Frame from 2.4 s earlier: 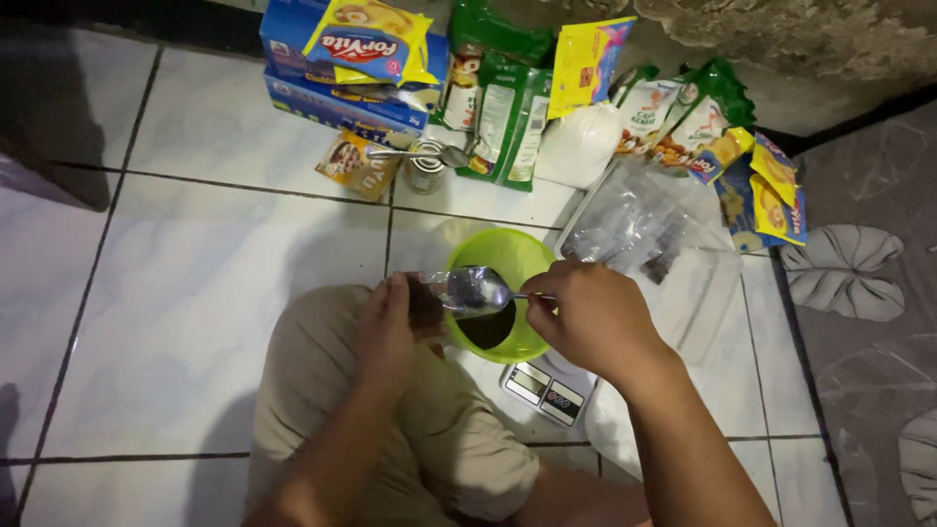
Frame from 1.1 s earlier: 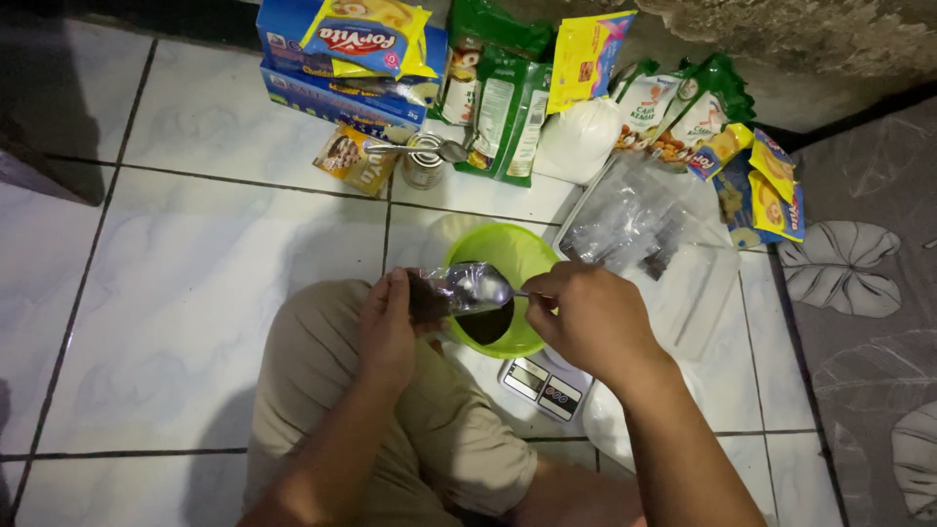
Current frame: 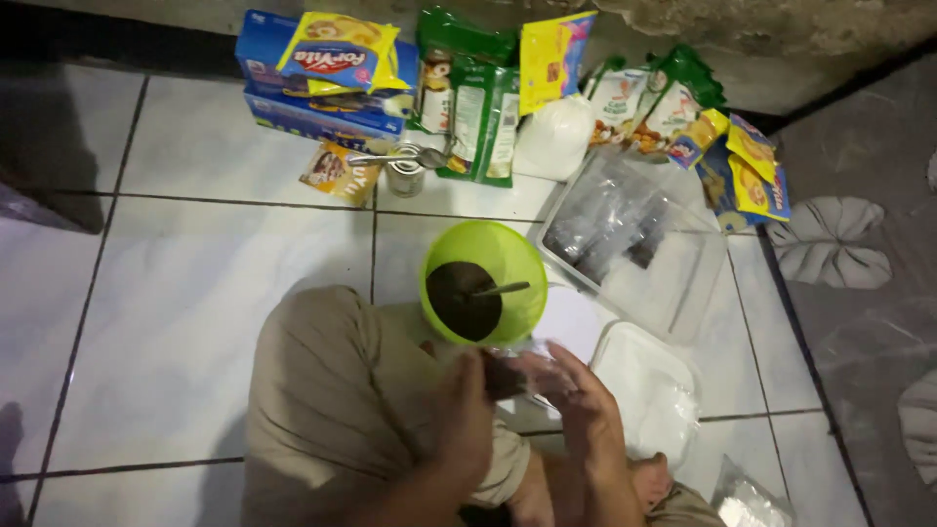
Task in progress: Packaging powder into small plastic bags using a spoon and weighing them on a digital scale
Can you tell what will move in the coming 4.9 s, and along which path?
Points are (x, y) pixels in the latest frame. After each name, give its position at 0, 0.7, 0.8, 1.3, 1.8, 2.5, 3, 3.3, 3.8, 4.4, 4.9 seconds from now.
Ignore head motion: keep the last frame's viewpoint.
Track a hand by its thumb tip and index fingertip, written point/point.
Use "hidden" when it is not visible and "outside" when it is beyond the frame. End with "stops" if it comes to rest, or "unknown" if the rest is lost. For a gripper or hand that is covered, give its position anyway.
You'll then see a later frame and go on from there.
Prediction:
small plastic bag of dark powder: (520, 373) (584, 329) (576, 326) (581, 329) (581, 327) (571, 323) (579, 354) (541, 353) (532, 320) stops
left hand: (480, 373)/(481, 352) (592, 497)/(590, 480) (590, 493)/(588, 477) (590, 489)/(591, 469) (586, 486)/(587, 468) (584, 486)/(577, 475) (557, 373)/(534, 339) (527, 360)/(520, 354) (505, 343)/(523, 359) stops
right hand: (575, 389)/(555, 345) (612, 319)/(606, 324) (607, 316)/(599, 323) (624, 322)/(615, 337) (624, 325)/(616, 337) (599, 324)/(605, 314) (611, 357)/(600, 344) (589, 341)/(611, 282) (547, 270)/(514, 275) (540, 269)/(512, 271) (536, 272)/(515, 272)

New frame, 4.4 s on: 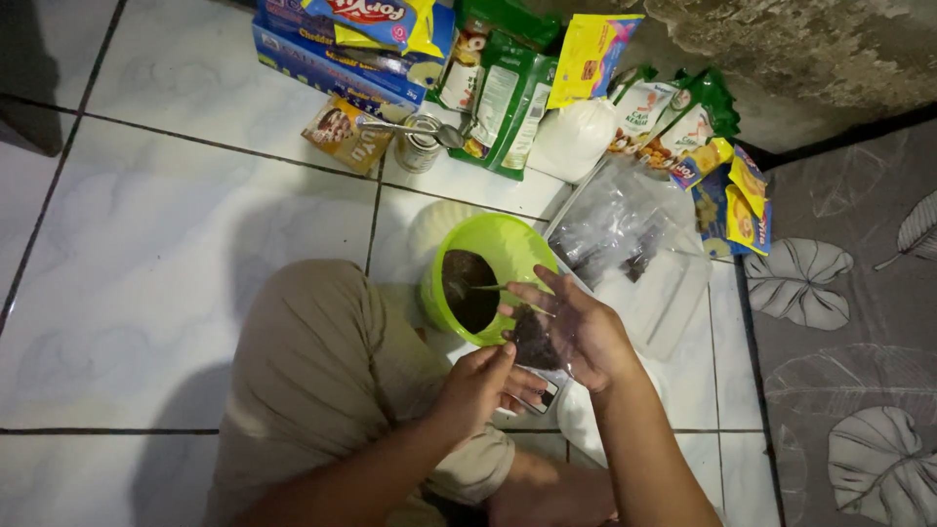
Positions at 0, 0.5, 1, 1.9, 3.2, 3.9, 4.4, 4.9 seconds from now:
small plastic bag of dark powder: (540, 329) (536, 326) (535, 326) (535, 323) (579, 338) (568, 333) stops
left hand: (511, 345)/(526, 364) (512, 345)/(529, 360) (513, 347)/(533, 360) (513, 349)/(531, 352) (556, 486)/(543, 476) (551, 486)/(547, 470) stops
right hand: (565, 277)/(531, 273) (559, 279)/(532, 273) (559, 277)/(531, 271) (565, 280)/(539, 264) (608, 334)/(597, 336) (619, 340)/(603, 345) stops

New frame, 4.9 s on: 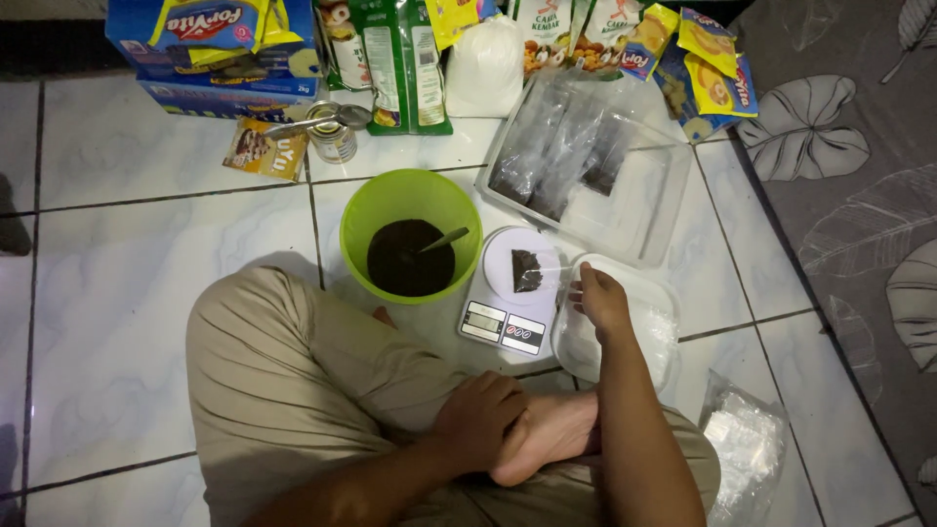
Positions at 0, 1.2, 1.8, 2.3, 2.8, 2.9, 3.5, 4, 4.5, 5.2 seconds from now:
small plastic bag of dark powder: (539, 271) (477, 294) (453, 268) (450, 268) (452, 270) (451, 269) (442, 264) (465, 297) (533, 275) (537, 271)
left hand: (525, 422)/(524, 408) (465, 314)/(471, 303) (449, 292)/(462, 295) (448, 293)/(461, 296) (450, 297)/(465, 300) (450, 296)/(464, 299) (445, 294)/(453, 287) (448, 300)/(445, 271) (528, 431)/(530, 406) (530, 427)/(532, 407)
right hand: (586, 264)/(578, 275) (499, 257)/(485, 227) (451, 222)/(437, 225) (449, 229)/(436, 228) (451, 226)/(440, 225) (453, 226)/(441, 226) (451, 228)/(433, 220) (500, 287)/(493, 274) (563, 261)/(554, 262) (584, 260)/(578, 264)

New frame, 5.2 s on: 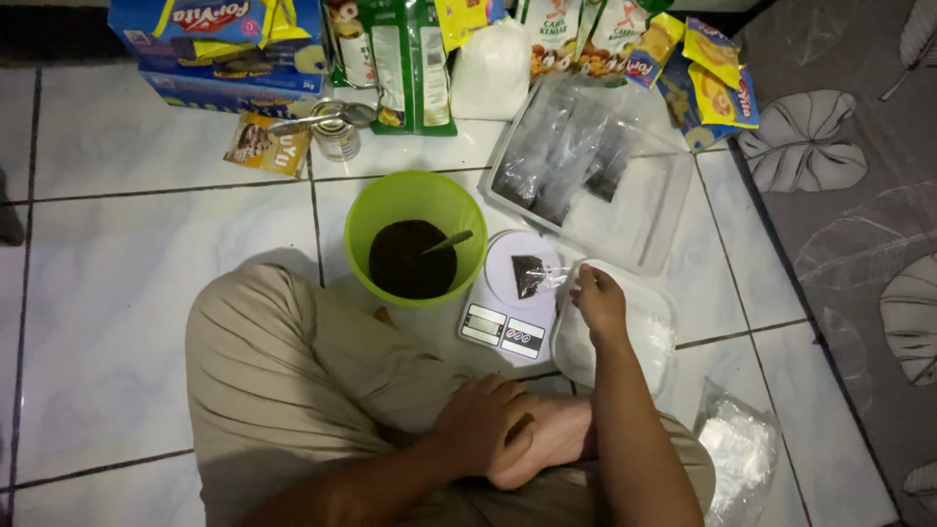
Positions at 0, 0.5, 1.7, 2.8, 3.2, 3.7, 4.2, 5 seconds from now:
small plastic bag of dark powder: (539, 275) (540, 275) (535, 280) (466, 264) (467, 270) stops
left hand: (531, 432)/(533, 412) (530, 432)/(535, 405) (511, 377)/(513, 359) (454, 299)/(455, 299) (464, 300)/(473, 297) stops
right hand: (585, 266)/(579, 270) (586, 268)/(582, 271) (577, 275)/(574, 279) (478, 234)/(468, 228) (456, 231)/(443, 212) (463, 228)/(446, 225) stops

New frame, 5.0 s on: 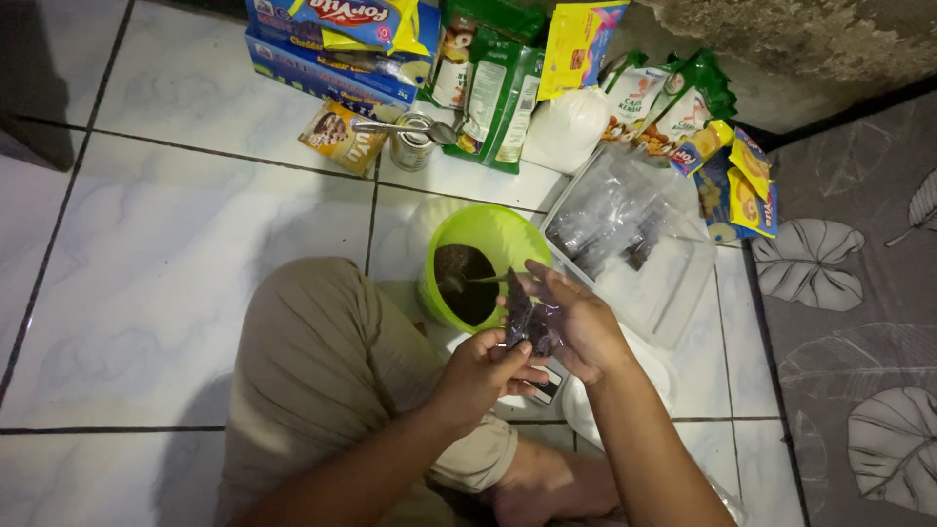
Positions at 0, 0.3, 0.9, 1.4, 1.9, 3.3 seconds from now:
small plastic bag of dark powder: (533, 313) (532, 314) (534, 327) (601, 339) (569, 323) (570, 320)
left hand: (530, 344)/(533, 342) (530, 345)/(533, 344) (518, 338)/(521, 320) (554, 477)/(564, 433) (558, 485)/(567, 459) (560, 480)/(568, 453)
right hand: (550, 274)/(526, 265) (550, 274)/(526, 266) (573, 333)/(573, 287) (627, 327)/(614, 324) (606, 322)/(595, 326) (605, 323)/(602, 327)

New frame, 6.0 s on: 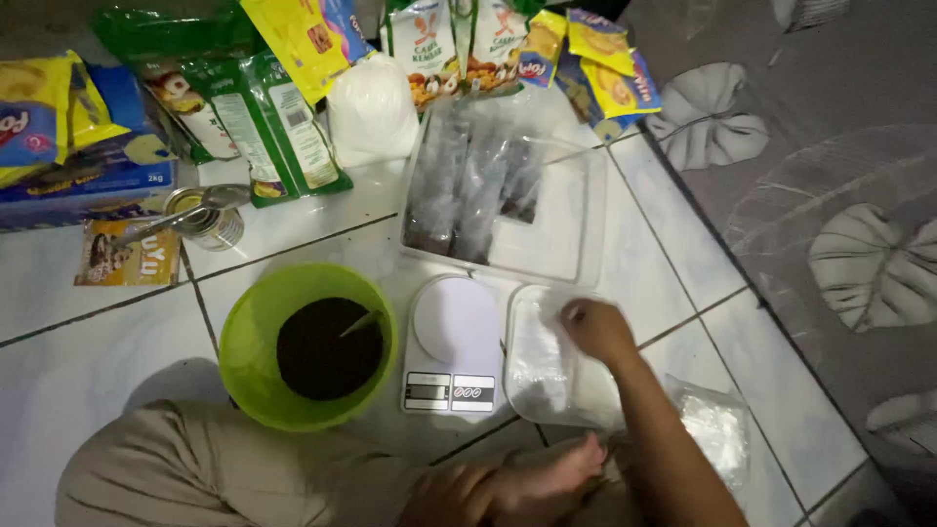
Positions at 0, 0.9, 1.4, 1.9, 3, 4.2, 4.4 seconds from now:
small empty clear plastic bag: hidden (600, 364) (594, 355) (610, 364) (578, 380) (430, 463) (431, 476)
left hand: (494, 518)/(501, 477) outside/(500, 494) outside/(495, 491) outside/(495, 494) (495, 513)/(487, 473) (434, 517)/(426, 506) outside/(415, 487)
right hand: (558, 312)/(565, 308) (596, 386)/(630, 365) (622, 359)/(624, 354) (634, 361)/(636, 366) (600, 379)/(591, 370) (451, 438)/(447, 430) (466, 436)/(460, 423)

